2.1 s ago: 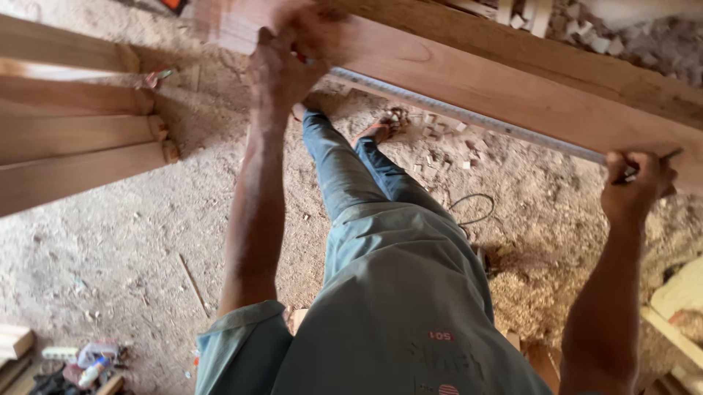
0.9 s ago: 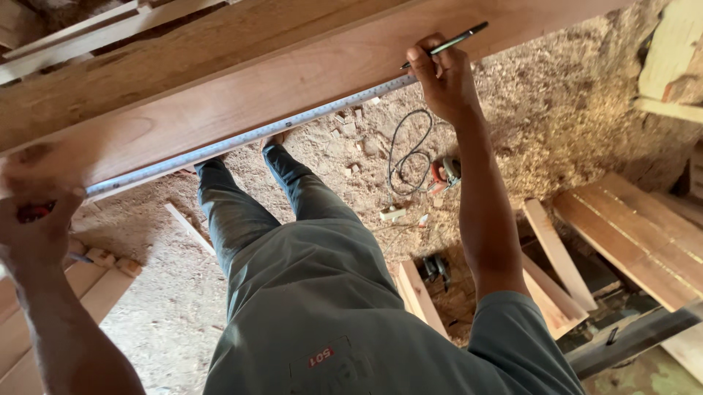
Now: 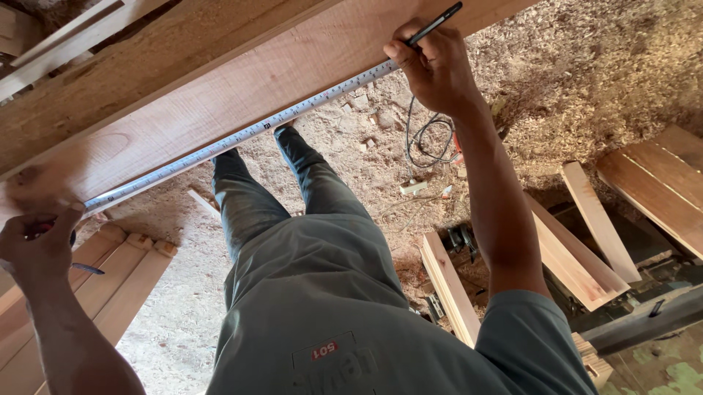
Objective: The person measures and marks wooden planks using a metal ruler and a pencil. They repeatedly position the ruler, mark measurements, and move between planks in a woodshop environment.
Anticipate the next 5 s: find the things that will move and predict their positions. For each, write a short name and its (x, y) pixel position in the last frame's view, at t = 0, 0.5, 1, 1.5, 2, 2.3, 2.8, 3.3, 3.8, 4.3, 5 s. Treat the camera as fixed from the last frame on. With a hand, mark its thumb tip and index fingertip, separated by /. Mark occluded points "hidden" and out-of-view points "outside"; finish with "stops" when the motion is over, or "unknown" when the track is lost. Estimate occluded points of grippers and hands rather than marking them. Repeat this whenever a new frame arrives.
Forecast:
red and black tape measure: (38, 227) (39, 221) (28, 215) (22, 215) (16, 220) (14, 220) (12, 220) (17, 218) (13, 221) (22, 223) (61, 219)
black pencil: (432, 25) (432, 20) (440, 11) (433, 10) (425, 14) (420, 17) (421, 21) (423, 20) outside (512, 29) (452, 63)
left hand: (77, 213)/(56, 221) (78, 207)/(60, 213) (74, 200)/(56, 211) (70, 199)/(51, 212) (61, 205)/(43, 214) (57, 207)/(37, 216) (58, 204)/(35, 213) (61, 203)/(40, 211) (69, 193)/(51, 208) (80, 194)/(63, 203) (109, 201)/(93, 201)
right hand: (391, 45)/(400, 54) (391, 39)/(399, 51) (396, 28)/(401, 38) (383, 33)/(393, 41) (376, 33)/(389, 40) (375, 35)/(383, 40) (377, 38)/(384, 40) (378, 34)/(386, 39) outside (474, 10)/(479, 3) (411, 52)/(413, 42)

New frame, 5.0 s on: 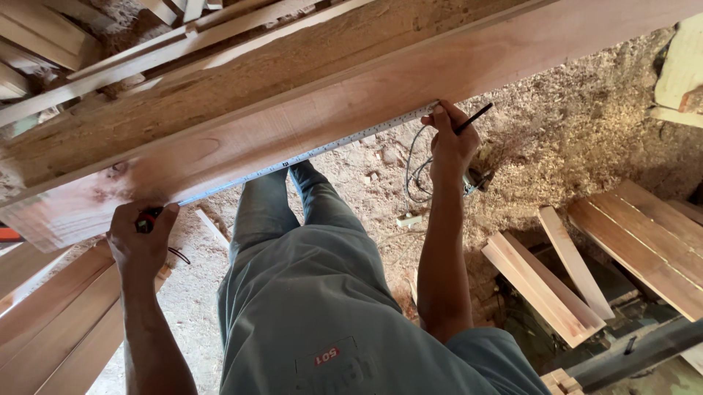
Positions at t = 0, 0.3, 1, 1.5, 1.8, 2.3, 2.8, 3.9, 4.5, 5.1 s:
red and black tape measure: (148, 217) (150, 218) (132, 226) (139, 221) (139, 216) (125, 223) (120, 226) (117, 228) (141, 213) (165, 202)
black pencil: (470, 120) (474, 122) (478, 116) (480, 118) (477, 121) (467, 120) (456, 119) (458, 111) (474, 115) (481, 117)
left hand: (175, 208)/(158, 208) (177, 212)/(159, 209) (168, 209)/(141, 210) (165, 207)/(141, 210) (164, 204)/(145, 212) (158, 204)/(140, 210) (147, 219)/(124, 224) (142, 205)/(138, 214) (173, 202)/(147, 206) (184, 201)/(157, 200)
right hand: (441, 109)/(441, 103) (443, 111)/(442, 106) (454, 111)/(456, 101) (461, 107)/(463, 98) (459, 106)/(459, 101) (449, 109)/(447, 104) (433, 120)/(432, 113) (435, 122)/(431, 116) (458, 110)/(455, 106) (465, 105)/(466, 103)

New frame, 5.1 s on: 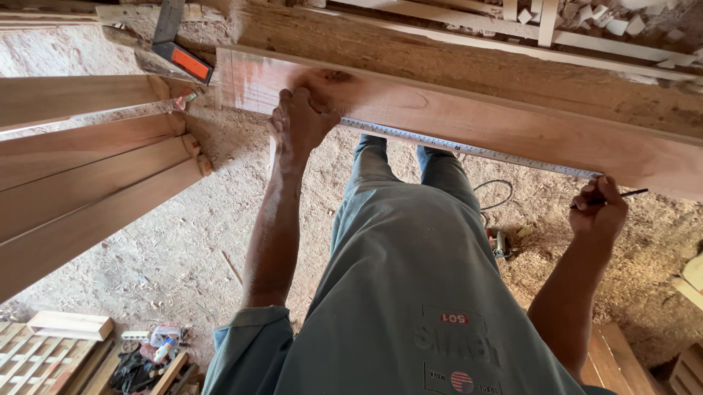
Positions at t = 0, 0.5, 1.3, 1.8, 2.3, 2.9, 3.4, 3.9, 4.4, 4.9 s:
red and black tape measure: (319, 110) (319, 109) (319, 107) (305, 111) (353, 105) (379, 112) (379, 112) (379, 112) hidden hidden
black pencil: (612, 197) (609, 199) (606, 199) (566, 179) (524, 159) (502, 210) (487, 236) (477, 308) (474, 367) hidden
metal try square with orange handle: (167, 27) (167, 27) (167, 27) (167, 27) (167, 27) outside (127, 120) (499, 205) (510, 366) (484, 379)
left hand: (335, 118)/(313, 104) (338, 114)/(312, 101) (334, 114)/(311, 100) (330, 121)/(316, 104) (367, 109)/(359, 104) (175, 28)/(165, 20) (193, 108)/(178, 96) (513, 236)/(502, 231) (479, 367)/(485, 368) (483, 380)/(485, 377)
right hand: (603, 180)/(606, 179) (605, 178)/(606, 179) (604, 177)/(604, 179) (608, 171)/(601, 172) (502, 158)/(498, 154) (489, 210)/(487, 207) (477, 237)/(474, 233) (475, 304)/(470, 295) (477, 366)/(475, 354) (470, 369)/(467, 362)

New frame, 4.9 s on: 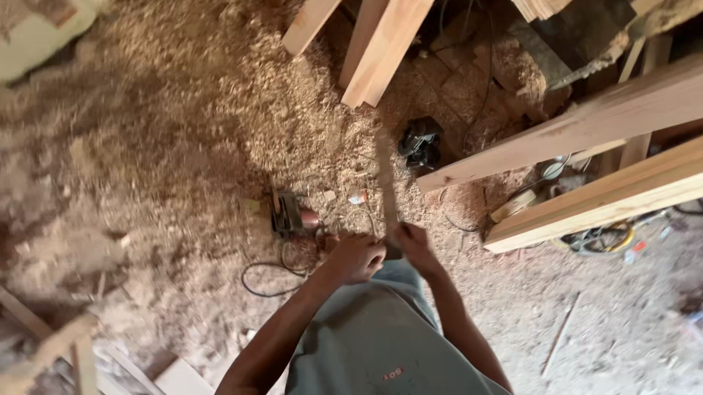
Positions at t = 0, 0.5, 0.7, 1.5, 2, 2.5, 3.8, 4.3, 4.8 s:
black pencil: hidden hidden hidden (485, 173) (486, 113) hidden (496, 28) (473, 26) (497, 36)
metal try square with orange handle: (389, 203) (445, 167) (451, 147) (473, 165) (472, 108) (460, 98) (447, 10) (419, 17) (448, 22)
narrow wooden plank: (384, 49) (384, 49) (384, 49) (311, 82) (238, 21) (339, 58) (389, 21) (393, 37) (415, 43)
left hand: (382, 263)/(377, 261) (390, 122)/(377, 128) (409, 63)/(394, 72) outside (322, 11)/(314, 26) outside outside outside (366, 6)/outside
right hand: (394, 232)/(392, 238) (449, 175)/(442, 181) (454, 158)/(446, 166) (477, 168)/(469, 175) (476, 112)/(470, 121) (462, 104)/(457, 111) (478, 9)/(480, 36) (447, 17)/(465, 33) (476, 22)/(488, 41)

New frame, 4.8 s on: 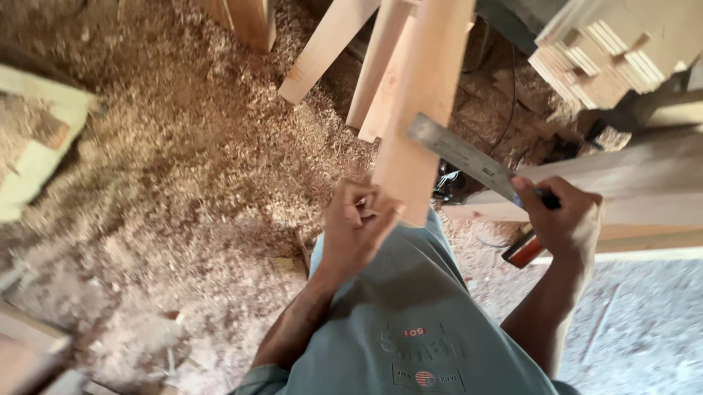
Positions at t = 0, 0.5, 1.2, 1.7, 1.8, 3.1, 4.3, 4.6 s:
black pencil: (545, 196) (575, 213) (547, 189) (536, 160) stops
metal try square with orange handle: (483, 169) (517, 180) (482, 162) (468, 145) stops
left hand: (395, 205)/(372, 195) (420, 222)/(401, 191) (397, 176)/(387, 128) (387, 163)/(380, 125) (386, 163)/(381, 124) (388, 162)/(384, 121) stops
right hand: (518, 180)/(534, 193) (546, 194)/(558, 215) (520, 173)/(532, 180) (507, 153)/(529, 166) (504, 151)/(529, 164) (506, 147)/(539, 159) (506, 151)/(542, 166) (510, 154)/(541, 172)

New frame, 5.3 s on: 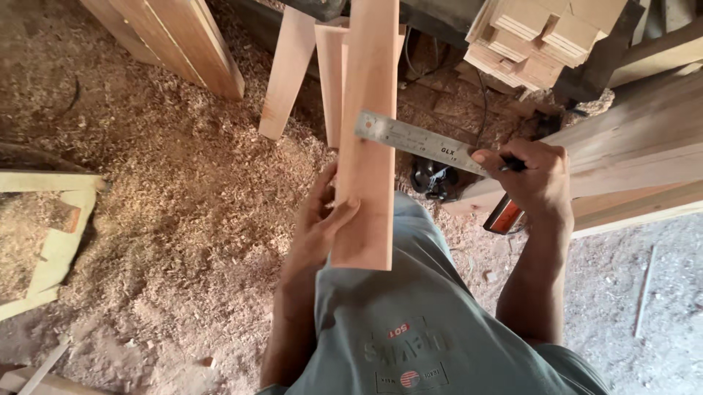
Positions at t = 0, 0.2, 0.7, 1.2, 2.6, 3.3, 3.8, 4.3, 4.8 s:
metal try square with orange handle: (439, 149) (443, 151) (440, 167) (438, 167) (444, 160) (446, 159) (445, 158) stops
narrow wooden plank: (369, 121) (381, 126) (379, 136) (378, 139) (385, 131) (385, 131) (384, 131) (383, 129) (386, 123)
left hand: (351, 200)/(341, 166) (363, 209)/(351, 166) (360, 211)/(347, 174) (357, 209)/(345, 173) (360, 201)/(349, 163) (362, 200)/(350, 161) (357, 200)/(349, 161) (356, 200)/(347, 160) (366, 174)/(379, 157)
right hand: (478, 156)/(498, 162) (479, 158)/(502, 165) (477, 167)/(499, 163) (475, 169)/(495, 165) (481, 165)/(511, 163) (484, 163)/(517, 164) stops

